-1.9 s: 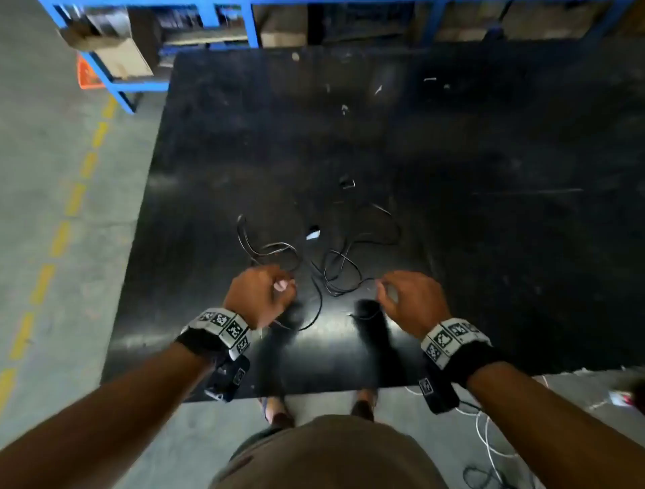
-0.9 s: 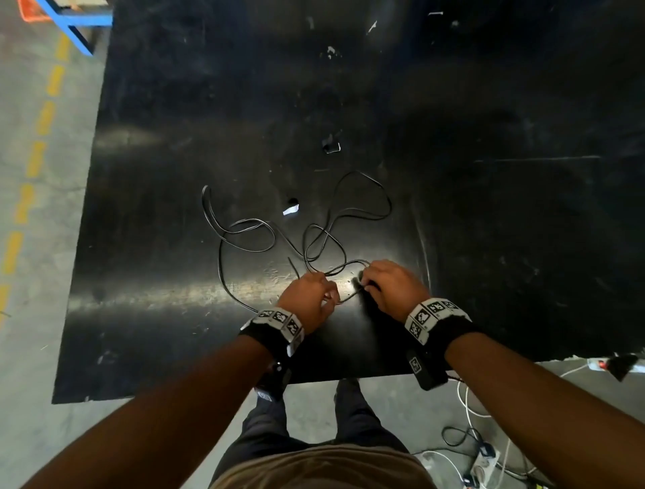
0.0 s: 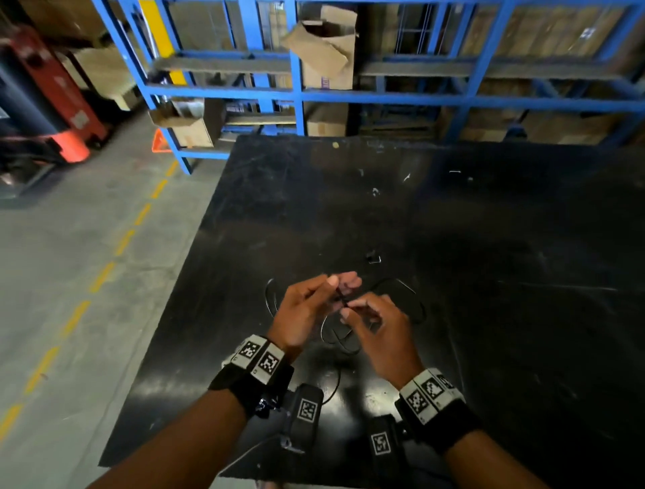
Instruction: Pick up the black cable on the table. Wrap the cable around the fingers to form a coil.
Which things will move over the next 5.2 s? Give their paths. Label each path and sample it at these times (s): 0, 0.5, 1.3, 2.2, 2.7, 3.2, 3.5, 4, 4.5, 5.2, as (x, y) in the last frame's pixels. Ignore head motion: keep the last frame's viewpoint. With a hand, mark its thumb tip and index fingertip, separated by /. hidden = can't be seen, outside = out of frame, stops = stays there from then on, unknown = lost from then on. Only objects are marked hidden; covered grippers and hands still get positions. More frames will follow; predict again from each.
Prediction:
black cable: (341, 315) (306, 321) (333, 316) (308, 267) (329, 288) (283, 214) (261, 172) (325, 270) (281, 203) (312, 236)
left hand: (334, 280)/(351, 277) (238, 183)/(260, 163) (335, 254)/(367, 252) (245, 147)/(276, 125) (332, 248)/(363, 244) (239, 161)/(263, 141) (215, 121)/(246, 97) (330, 242)/(358, 238) (261, 172)/(280, 155) (302, 196)/(339, 197)
right hand: (345, 311)/(346, 310) (351, 302)/(334, 303) (376, 206)/(375, 210) (362, 285)/(351, 288) (353, 196)/(357, 198) (348, 258)/(339, 252) (365, 264)/(357, 255) (341, 199)/(341, 196) (323, 248)/(324, 242) (360, 228)/(359, 228)

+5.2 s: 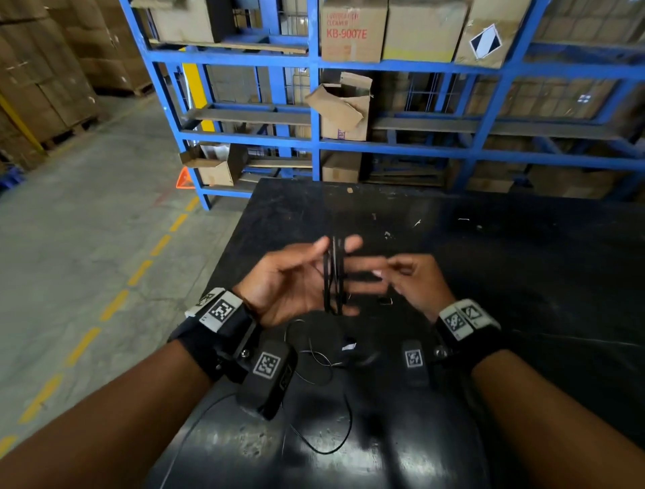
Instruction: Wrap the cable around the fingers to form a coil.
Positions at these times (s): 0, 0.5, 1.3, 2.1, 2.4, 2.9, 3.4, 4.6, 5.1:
black cable: (334, 277) (329, 298) (280, 207) (335, 283) (316, 239) (303, 222) (340, 302) (338, 275) (335, 289)
left hand: (331, 244)/(364, 247) (331, 267)/(352, 274) (259, 178)/(287, 159) (329, 256)/(354, 254) (294, 210)/(322, 196) (284, 194)/(314, 177) (345, 276)/(370, 277) (329, 242)/(364, 236) (333, 265)/(351, 263)
right hand: (376, 271)/(376, 272) (346, 255)/(353, 254) (372, 318)/(367, 314) (360, 238)/(364, 238) (361, 270)/(356, 264) (358, 299)/(351, 299) (359, 241)/(364, 237) (374, 268)/(373, 264) (351, 241)/(351, 238)

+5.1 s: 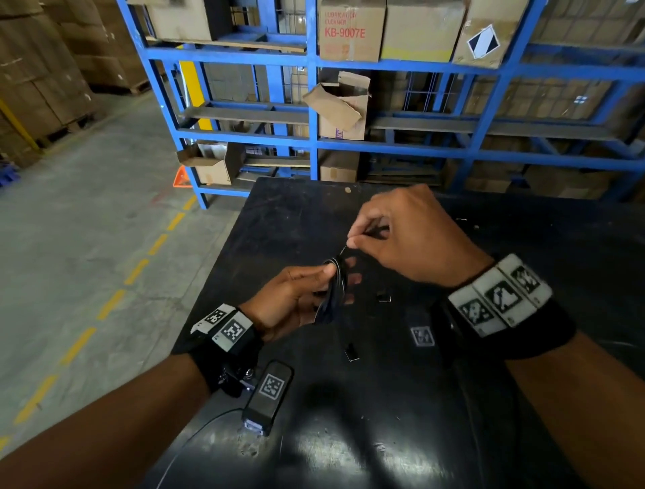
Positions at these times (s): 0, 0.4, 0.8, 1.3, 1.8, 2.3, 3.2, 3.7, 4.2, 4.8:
black cable: (334, 289) (321, 233) (309, 212) (338, 287) (302, 221) (340, 290) (319, 250) (323, 253) (349, 259) (354, 303)
left hand: (331, 265)/(349, 263) (298, 208)/(320, 194) (288, 181)/(320, 163) (340, 270)/(357, 269) (277, 196)/(300, 181) (337, 268)/(366, 266) (298, 231)/(318, 216) (300, 233)/(319, 219) (306, 259)/(326, 255) (343, 274)/(350, 280)
right hand: (350, 241)/(350, 239) (359, 270)/(353, 256) (374, 286)/(370, 281) (353, 229)/(361, 223) (352, 276)/(349, 267) (365, 264)/(363, 261) (341, 270)/(341, 268) (329, 282)/(337, 270) (369, 258)/(372, 257) (364, 284)/(366, 268)

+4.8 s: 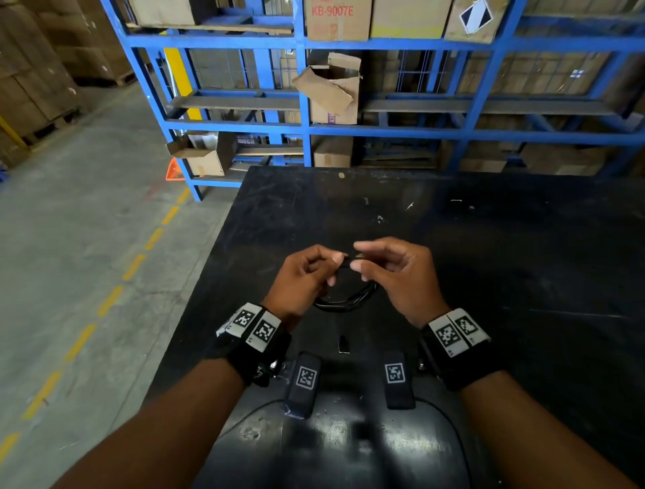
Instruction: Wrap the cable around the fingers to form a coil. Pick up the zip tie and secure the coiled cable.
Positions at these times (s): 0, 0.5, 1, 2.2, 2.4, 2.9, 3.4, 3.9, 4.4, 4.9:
black cable: (346, 285) (342, 301) (296, 327) (296, 346) (297, 328) (321, 299) (320, 293) (325, 296) (319, 301) (321, 310)
black tie strap with white tip: (344, 344) (344, 344) (344, 344) (338, 342) (339, 325) (327, 283) (329, 266) (324, 271) (319, 275) (329, 287)
left hand: (334, 257)/(342, 262) (333, 275)/(338, 276) (289, 306)/(292, 309) (287, 325)/(288, 328) (290, 312)/(290, 314) (323, 291)/(323, 290) (320, 283)/(314, 274) (320, 283)/(323, 284) (312, 282)/(317, 290) (323, 292)/(326, 295)
right hand: (355, 266)/(356, 249) (353, 281)/(357, 273) (368, 325)/(364, 326) (346, 340)/(342, 341) (348, 331)/(350, 329) (334, 297)/(338, 296) (334, 291)/(340, 281) (334, 290)/(340, 284) (336, 309)/(331, 298) (341, 296)/(342, 292)

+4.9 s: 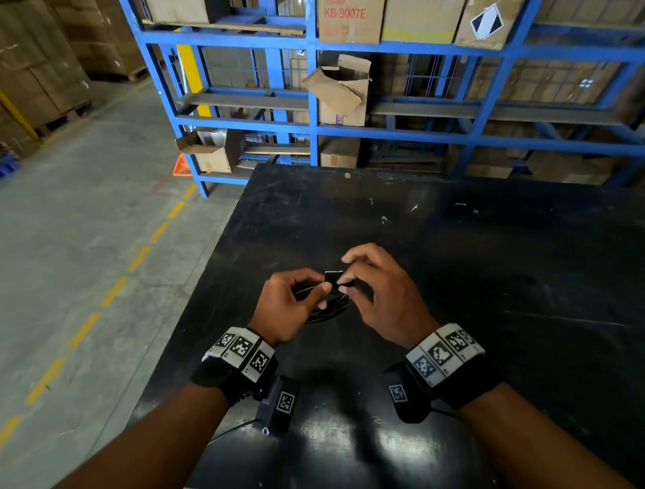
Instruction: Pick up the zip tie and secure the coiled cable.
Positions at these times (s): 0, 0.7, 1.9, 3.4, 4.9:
black cable: (324, 300) (338, 301) (345, 290) (329, 312) (330, 313)
black tie strap with white tip: (334, 278) (349, 286) (338, 312) (331, 333) (334, 336)
black tie strap with white tip: hidden hidden hidden (375, 273) (333, 283)
left hand: (327, 284)/(329, 287) (344, 285)/(344, 295) (342, 272)/(345, 266) (317, 299)/(322, 297) (314, 289)/(329, 289)
right hand: (345, 288)/(345, 284) (353, 289)/(351, 277) (351, 279)/(346, 264) (378, 275)/(377, 274) (342, 308)/(342, 305)

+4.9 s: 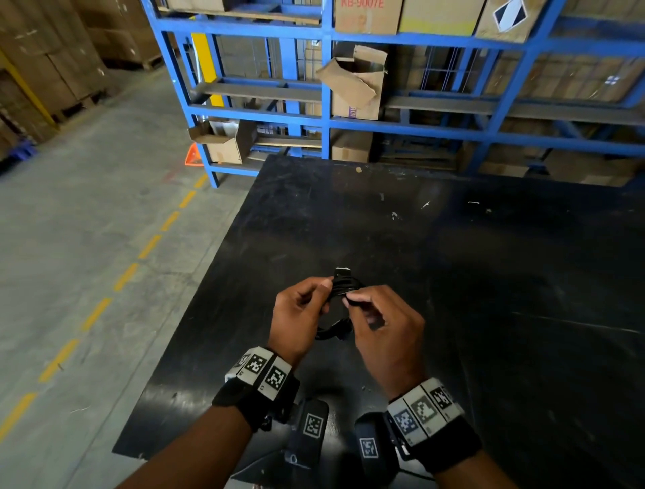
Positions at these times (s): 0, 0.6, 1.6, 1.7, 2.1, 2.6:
black cable: (338, 308) (333, 308) (340, 316) (339, 310) (353, 290) (356, 299)
black tie strap with white tip: (342, 331) (325, 326) (322, 303) (322, 301) (321, 293) (327, 299)
black tie strap with white tip: (343, 277) (347, 288) (361, 301) (365, 299) (386, 299) (386, 304)
left hand: (323, 282)/(337, 283) (335, 287)/(340, 294) (354, 307)/(346, 302) (349, 303)/(340, 291) (324, 300)/(328, 302) (328, 302)/(330, 303)
right hand: (350, 302)/(351, 299) (351, 303)/(354, 294) (359, 312)/(361, 301) (365, 307)/(368, 299) (383, 306)/(387, 300) (385, 312)/(388, 307)

